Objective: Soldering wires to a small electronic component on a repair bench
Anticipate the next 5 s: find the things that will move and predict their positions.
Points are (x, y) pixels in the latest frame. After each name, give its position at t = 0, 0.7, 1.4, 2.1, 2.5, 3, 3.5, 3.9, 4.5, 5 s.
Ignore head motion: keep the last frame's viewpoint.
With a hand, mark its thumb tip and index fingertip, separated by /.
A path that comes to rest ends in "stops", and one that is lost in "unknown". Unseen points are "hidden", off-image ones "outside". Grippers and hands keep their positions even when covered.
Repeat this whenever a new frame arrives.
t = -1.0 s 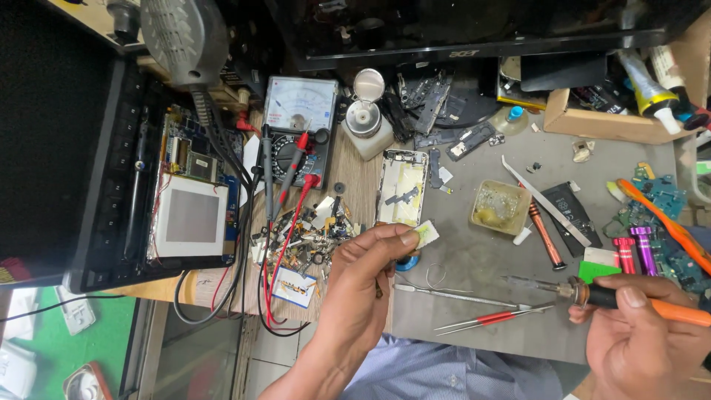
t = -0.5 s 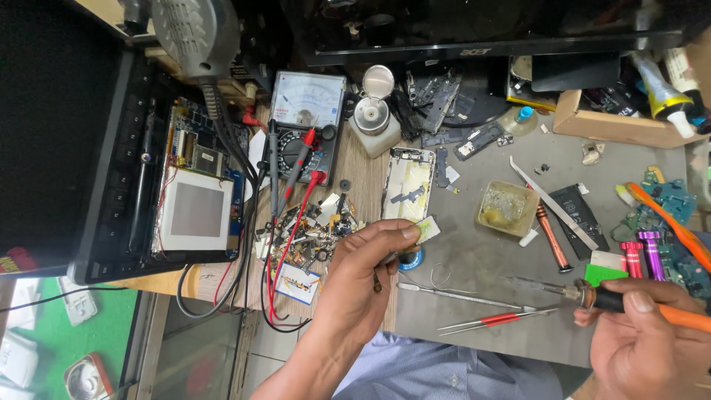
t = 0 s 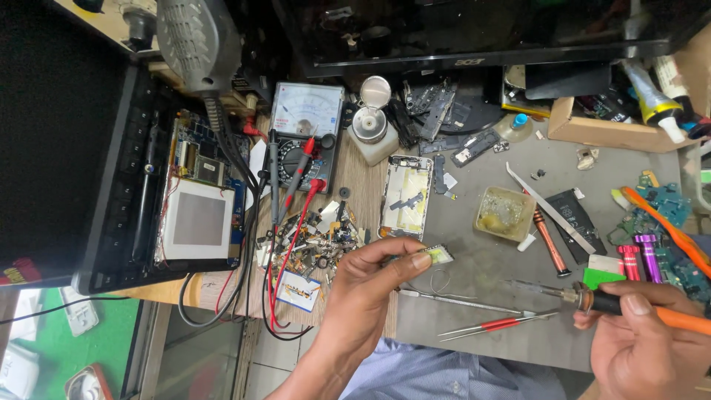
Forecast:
orange and black soldering iron: (607, 302) (600, 303) (576, 295) (578, 296) (579, 305) (581, 309) (584, 313) (587, 313) (598, 314) (619, 315)
small circuit board with yellow-white label: (429, 257) (463, 285) (464, 285) (462, 286) (455, 291) (452, 291) (452, 292) (453, 292) (449, 289) (452, 301)
left hand: (425, 262)/(424, 251) (462, 288)/(465, 288) (462, 289)/(466, 287) (463, 291)/(462, 285) (459, 294)/(458, 289) (458, 295)/(458, 291) (459, 295)/(457, 290) (459, 296)/(456, 292) (455, 290)/(454, 289) (462, 301)/(460, 299)
right hand: (629, 298)/(607, 290) (622, 293)/(605, 295) (591, 276)/(579, 286) (594, 279)/(583, 294) (592, 305)/(583, 290) (599, 307)/(587, 295) (599, 310)/(587, 299) (605, 311)/(590, 299) (617, 325)/(601, 305) (584, 374)/(574, 328)

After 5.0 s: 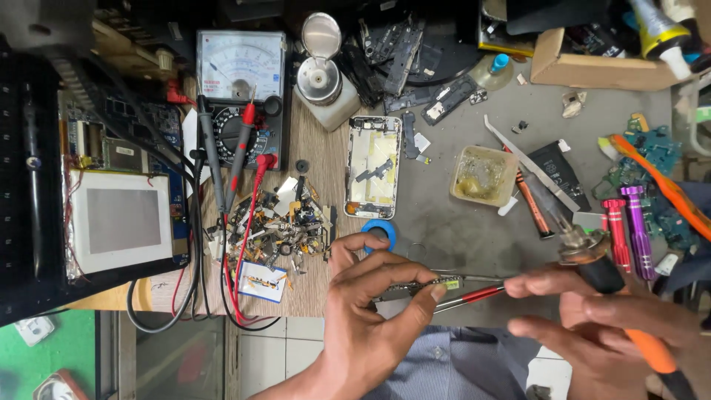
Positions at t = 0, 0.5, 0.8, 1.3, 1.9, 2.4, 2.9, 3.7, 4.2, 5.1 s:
orange and black soldering iron: (602, 277) (554, 283) (545, 283) (567, 279) (553, 272) (615, 278) (555, 266) (548, 260) stops
small circuit board with yellow-white label: (428, 287) (449, 297) (450, 298) (466, 298) (464, 296) (432, 271) (434, 263) stops
left hand: (439, 285)/(437, 283) (471, 297)/(466, 290) (475, 298)/(469, 291) (481, 298)/(476, 292) (484, 299)/(478, 291) (435, 271)/(437, 273) (431, 264)/(432, 265) stops
right hand: (564, 337)/(556, 294) (478, 317)/(539, 304) (482, 317)/(532, 302) (496, 311)/(557, 293) (494, 299)/(550, 293) (667, 279)/(627, 268) (577, 258)/(568, 254) (571, 247)/(559, 250) (566, 246)/(555, 241) (566, 245)/(557, 241)

